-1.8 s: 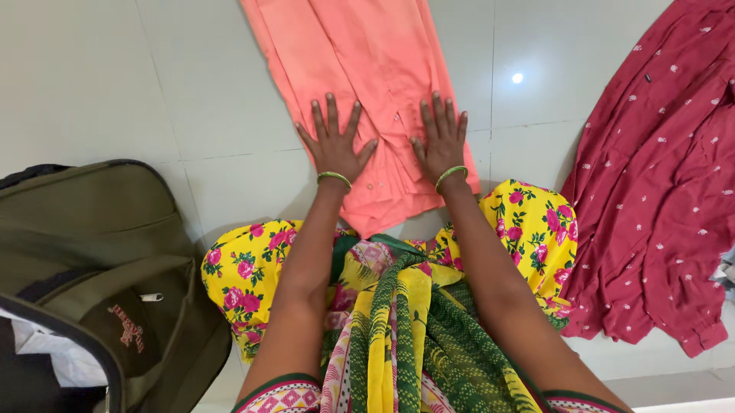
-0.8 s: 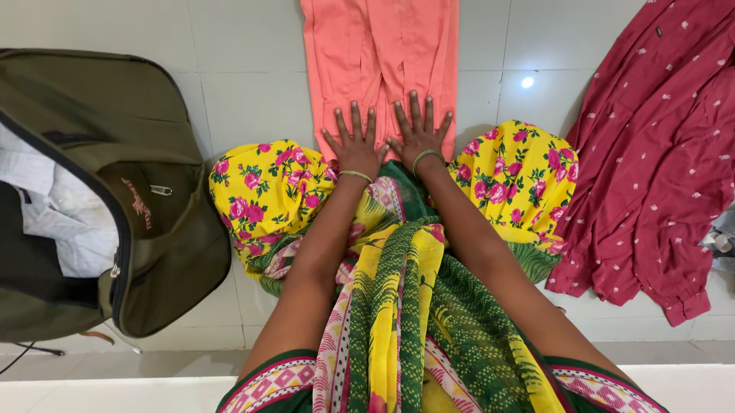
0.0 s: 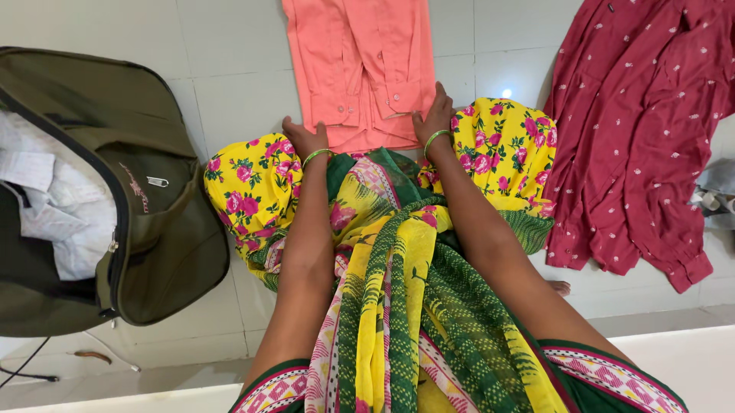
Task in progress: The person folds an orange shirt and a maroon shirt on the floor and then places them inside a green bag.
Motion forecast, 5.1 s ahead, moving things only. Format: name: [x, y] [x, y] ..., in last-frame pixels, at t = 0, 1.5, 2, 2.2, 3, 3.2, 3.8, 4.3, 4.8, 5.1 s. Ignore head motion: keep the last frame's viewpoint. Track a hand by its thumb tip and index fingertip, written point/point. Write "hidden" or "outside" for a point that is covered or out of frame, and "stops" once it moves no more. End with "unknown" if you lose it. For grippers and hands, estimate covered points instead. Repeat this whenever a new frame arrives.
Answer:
orange shirt: [362, 52] [367, 67] [358, 70] [350, 63] [344, 39] [345, 40] [343, 26] outside outside outside
left hand: [319, 122]/[283, 115] [335, 131]/[331, 111] [325, 126]/[323, 114] [311, 98]/[311, 88] [305, 93]/[305, 86] [339, 94]/[333, 78] [348, 50]/[333, 6] [348, 30]/[342, 20] [340, 44]/[328, 30] [337, 53]/[330, 33]
right hand: [416, 116]/[441, 84] [426, 125]/[424, 105] [428, 112]/[421, 98] [421, 85]/[415, 70] [415, 72]/[418, 54] [393, 68]/[394, 47] [388, 66]/[377, 56] [362, 71]/[355, 41] [368, 69]/[367, 35] [367, 70]/[368, 37]

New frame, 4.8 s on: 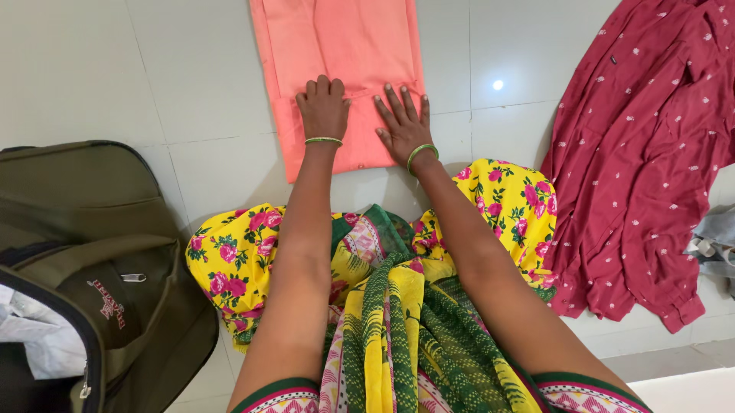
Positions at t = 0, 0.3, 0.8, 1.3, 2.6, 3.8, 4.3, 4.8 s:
orange shirt: [341, 63] [348, 55] [348, 55] [348, 55] [348, 55] [348, 55] [363, 170] [360, 177]
left hand: [348, 102]/[337, 90] [346, 116]/[340, 97] [366, 139]/[359, 104] [371, 148]/[362, 115] [356, 165]/[341, 133] [332, 190]/[332, 166] [336, 209]/[337, 196] [327, 180]/[324, 166]
right hand: [378, 130]/[377, 97] [377, 132]/[379, 99] [367, 141]/[369, 106] [373, 151]/[375, 116] [383, 169]/[388, 131] [426, 182]/[412, 159] [434, 192]/[426, 185] [436, 158]/[428, 151]

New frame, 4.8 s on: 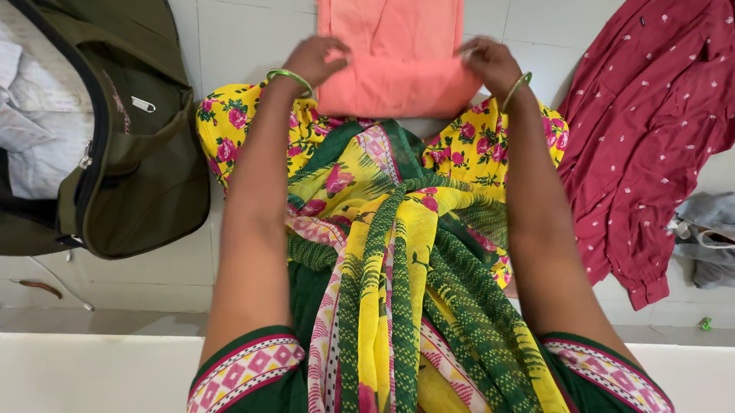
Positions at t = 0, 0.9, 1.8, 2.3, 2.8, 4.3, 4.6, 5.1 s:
orange shirt: [392, 48] [394, 48] [394, 46] [396, 67] stops
left hand: [348, 63]/[346, 50] [323, 46]/[316, 15] [317, 42]/[288, 13] [391, 47]/[386, 7] [305, 40]/[277, 5] [381, 76]/[359, 49] [327, 67]/[298, 44] [359, 118]/[359, 74]
right hand: [463, 59]/[456, 52] [465, 49]/[473, 29] [469, 47]/[479, 26] [400, 52]/[404, 15] [432, 66]/[452, 27] [436, 73]/[455, 58] [455, 82]/[477, 49] [448, 121]/[439, 84]

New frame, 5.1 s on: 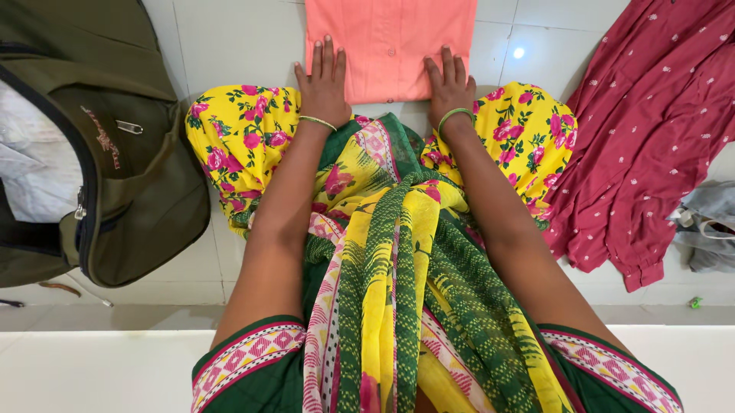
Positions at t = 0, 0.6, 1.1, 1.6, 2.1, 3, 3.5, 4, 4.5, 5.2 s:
orange shirt: [389, 40] [389, 40] [388, 18] [398, 18] [397, 15] outside outside outside outside outside
left hand: [341, 96]/[338, 46] [331, 88]/[330, 53] [331, 83]/[333, 55] [323, 59]/[322, 58] [330, 36]/[311, 20] outside outside outside outside outside
right hand: [440, 97]/[429, 56] [451, 84]/[439, 49] [452, 84]/[437, 55] [483, 76]/[478, 72] [466, 50]/[471, 41] outside outside outside outside outside

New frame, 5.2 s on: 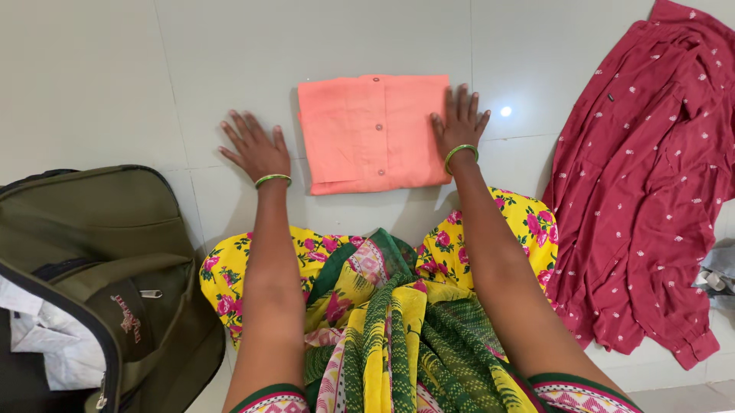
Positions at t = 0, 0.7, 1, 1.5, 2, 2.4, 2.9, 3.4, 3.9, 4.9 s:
left hand: [277, 127]/[243, 111] [309, 129]/[283, 101] [326, 118]/[291, 91] [330, 164]/[303, 141] [360, 121]/[341, 90] [286, 121]/[248, 104] [346, 188]/[327, 157] [353, 195]/[348, 166] [346, 198]/[334, 171] [330, 174]/[313, 165]
right hand: [433, 116]/[451, 89] [423, 109]/[438, 79] [417, 116]/[437, 84] [437, 139]/[456, 114] [403, 120]/[414, 88] [441, 120]/[463, 94] [409, 172]/[422, 138] [410, 185]/[417, 151] [409, 197]/[427, 158] [358, 192]/[366, 139]

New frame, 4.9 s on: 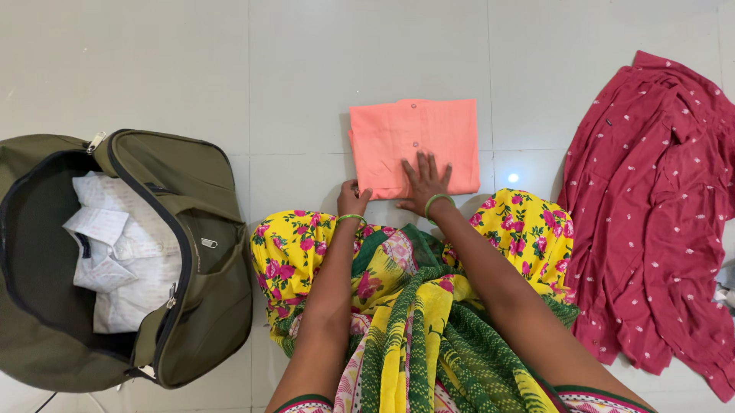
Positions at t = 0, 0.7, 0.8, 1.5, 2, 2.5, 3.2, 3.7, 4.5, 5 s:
orange shirt: [415, 148] [418, 155] [419, 157] [378, 141] [402, 166] [402, 196] [402, 196] [402, 196] [404, 199] [410, 198]
left hand: [370, 191]/[353, 182] [381, 190]/[372, 182] [371, 183]/[371, 182] [350, 178]/[365, 168] [368, 176]/[338, 156] [385, 203]/[382, 184] [385, 215]/[368, 195] [388, 214]/[377, 195] [404, 182]/[397, 184] [403, 182]/[399, 182]
right hand: [398, 207]/[408, 159] [405, 195]/[389, 164] [404, 196]/[389, 164] [397, 140]/[371, 141] [446, 175]/[431, 173] [426, 196]/[433, 171] [443, 201]/[458, 174] [443, 205]/[462, 178] [424, 187]/[429, 192] [416, 190]/[421, 190]

